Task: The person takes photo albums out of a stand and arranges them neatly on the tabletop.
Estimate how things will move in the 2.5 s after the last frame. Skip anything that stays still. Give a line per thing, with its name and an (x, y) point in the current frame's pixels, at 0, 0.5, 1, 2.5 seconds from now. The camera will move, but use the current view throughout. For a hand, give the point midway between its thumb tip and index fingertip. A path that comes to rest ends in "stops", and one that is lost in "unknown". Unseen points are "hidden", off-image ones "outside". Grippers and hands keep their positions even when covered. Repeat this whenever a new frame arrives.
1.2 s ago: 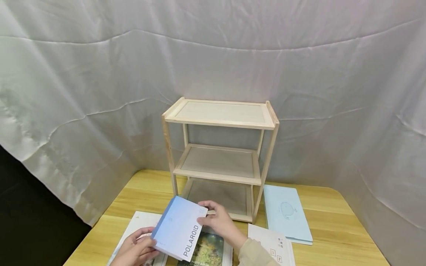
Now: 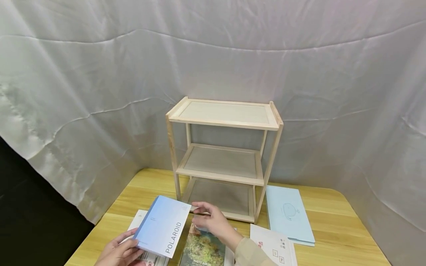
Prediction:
blue and white Polaroid photo album: (162, 225) (152, 224) (148, 213) (162, 191)
left hand: (143, 234) (131, 234) (127, 223) (149, 197)
right hand: (193, 211) (196, 213) (204, 219) (232, 240)

